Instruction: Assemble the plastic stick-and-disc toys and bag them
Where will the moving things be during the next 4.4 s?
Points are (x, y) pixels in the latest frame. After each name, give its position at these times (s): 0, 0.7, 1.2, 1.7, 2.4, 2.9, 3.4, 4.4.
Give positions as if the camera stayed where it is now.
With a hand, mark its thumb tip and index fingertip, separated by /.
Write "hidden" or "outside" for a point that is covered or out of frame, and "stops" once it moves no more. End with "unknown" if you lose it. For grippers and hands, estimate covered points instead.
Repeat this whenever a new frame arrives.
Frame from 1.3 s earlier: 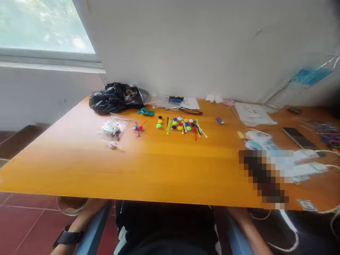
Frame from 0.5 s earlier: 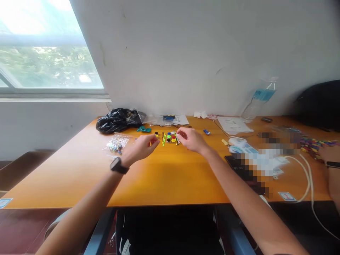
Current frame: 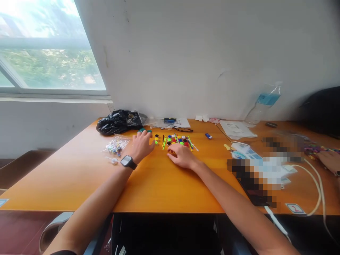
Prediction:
blue stick-and-disc toy: (141, 151) (146, 158) (144, 158) (151, 158) (168, 169) (180, 177) stops
red stick-and-disc toy: (146, 151) (153, 157) (154, 160) (158, 157) (181, 177) (183, 181) stops
white stick-and-disc toy: (114, 161) (114, 161) (119, 162) hidden hidden (171, 175) stops
green plastic disc: (156, 143) (156, 143) (156, 143) (156, 143) (156, 143) (156, 143) (159, 147) (164, 155)
green plastic stick: (165, 143) (165, 143) (165, 143) (165, 143) (165, 143) (165, 143) (165, 143) (169, 154)
left hand: (153, 141)/(151, 140) (150, 148)/(150, 149) (125, 162)/(126, 160) (157, 161)/(158, 155) (182, 181)/(190, 177) (155, 142)/(155, 137) (163, 152)/(166, 149) (167, 157)/(168, 155)
right hand: (169, 154)/(169, 154) (165, 156)/(163, 153) (157, 163)/(155, 161) (160, 161)/(158, 157) (177, 156)/(178, 159) (177, 146)/(176, 144) (172, 151)/(168, 144) (170, 156)/(171, 157)

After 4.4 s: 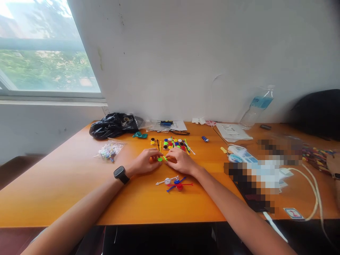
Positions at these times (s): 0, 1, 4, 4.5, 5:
green plastic disc: (160, 159) (169, 166) stops
green plastic stick: (165, 159) (166, 156) (175, 165) stops
left hand: (163, 162)/(164, 159) (169, 168)/(169, 168) (170, 167)/(171, 166) (170, 167)/(171, 166) (170, 168)/(171, 163)
right hand: (166, 161)/(167, 162) (173, 157)/(171, 158) unknown

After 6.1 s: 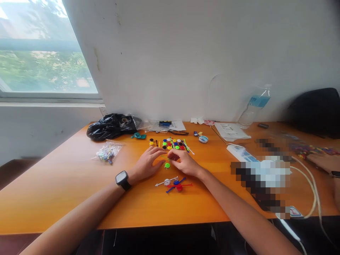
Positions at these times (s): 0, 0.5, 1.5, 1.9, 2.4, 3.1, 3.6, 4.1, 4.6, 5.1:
blue stick-and-disc toy: (176, 183) (176, 183) (176, 183) (176, 183) (176, 183) (176, 183) (176, 183) (176, 183) (176, 183) (167, 175)
red stick-and-disc toy: (179, 188) (179, 188) (179, 188) (179, 188) (179, 188) (179, 188) (179, 188) (179, 188) (179, 187) (175, 168)
green plastic stick: (167, 159) (168, 163) (169, 165) (170, 164) (169, 162) (169, 162) (169, 162) (169, 162) (169, 165) (170, 166)
left hand: (165, 161)/(168, 156) (162, 164)/(162, 167) (168, 170)/(166, 172) (170, 172)/(171, 166) (166, 168)/(172, 161) (165, 157)/(165, 152) (161, 153)/(164, 152) (164, 158)/(168, 156) (163, 156)/(167, 153) (168, 168)/(171, 154)
right hand: (170, 161)/(169, 160) (170, 164)/(170, 163) (168, 165)/(171, 162) (172, 156)/(172, 157) (173, 154)/(174, 158) (174, 154)/(173, 151) (178, 147)/(178, 153) (177, 181)/(168, 156) (184, 198)/(165, 158) (169, 175)/(164, 164)

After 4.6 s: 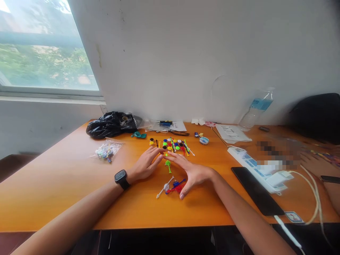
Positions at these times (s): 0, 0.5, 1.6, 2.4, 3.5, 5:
blue stick-and-disc toy: (176, 185) (166, 176) (160, 169) hidden hidden (127, 155)
red stick-and-disc toy: (179, 189) (175, 169) (168, 170) hidden (133, 151) (133, 151)
white stick-and-disc toy: (166, 187) (161, 181) (156, 171) hidden hidden (129, 158)
green plastic disc: (168, 163) (169, 165) (166, 165) hidden (128, 149) (128, 149)
green plastic stick: (169, 166) (170, 167) (169, 167) hidden (131, 148) (131, 148)
left hand: (163, 157)/(168, 154) (168, 169)/(171, 155) (168, 181)/(171, 164) (155, 168)/(152, 172) (152, 152)/(157, 142) (175, 181)/(181, 173)
right hand: (183, 200)/(165, 159) (169, 176)/(164, 165) (169, 174)/(170, 169) (169, 166)/(167, 162) (160, 175)/(157, 158) (176, 158)/(176, 160)

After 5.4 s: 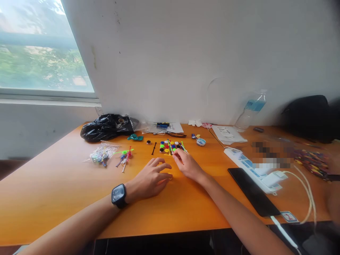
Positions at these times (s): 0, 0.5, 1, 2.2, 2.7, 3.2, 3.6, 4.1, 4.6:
yellow plastic disc: (156, 157) (167, 173) (166, 174) hidden hidden (167, 173) stops
yellow plastic stick: hidden (169, 165) (168, 167) (169, 168) (169, 169) (168, 174) stops
left hand: (168, 180)/(176, 179) (167, 176)/(170, 167) (166, 175)/(168, 172) (168, 176)/(167, 177) (168, 176)/(166, 178) (158, 158)/(162, 158) (153, 156)/(155, 152) (152, 158)/(155, 161) (141, 156)/(147, 153)
right hand: (174, 157)/(174, 159) (169, 165)/(170, 164) (166, 168)/(168, 167) (168, 170)/(167, 168) (168, 170)/(168, 168) (175, 159)/(175, 164) (182, 151)/(181, 162) (180, 153)/(179, 163) (179, 154)/(178, 164)

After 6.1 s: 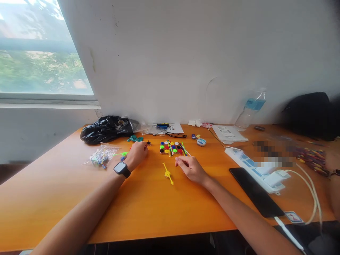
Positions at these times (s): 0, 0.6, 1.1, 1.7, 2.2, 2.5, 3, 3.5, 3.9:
yellow plastic disc: (167, 174) (167, 174) (167, 174) (173, 170) (163, 162) (160, 165) hidden hidden hidden
yellow plastic stick: (168, 174) (168, 174) (168, 174) (170, 167) (162, 162) (162, 165) (149, 155) (152, 156) hidden
black plastic disc: (149, 143) (148, 145) (145, 157) (145, 156) (166, 179) stops
black plastic stick: hidden hidden (142, 162) (147, 155) (170, 178) (169, 174) (168, 175) (166, 175) (168, 167)
left hand: (145, 148)/(147, 152) (143, 150)/(145, 154) (136, 164)/(138, 166) (141, 156)/(146, 158) (162, 178)/(168, 181) (164, 166)/(165, 166) (149, 158)/(149, 153) (147, 157)/(153, 156) (168, 169)/(164, 163)
right hand: (176, 159)/(177, 169) (176, 160)/(178, 169) (172, 167)/(176, 171) (173, 171)/(173, 170) (174, 166)/(169, 166) (170, 174)/(167, 171) (173, 176)/(169, 175) (172, 173)/(171, 176) (175, 169)/(175, 171)

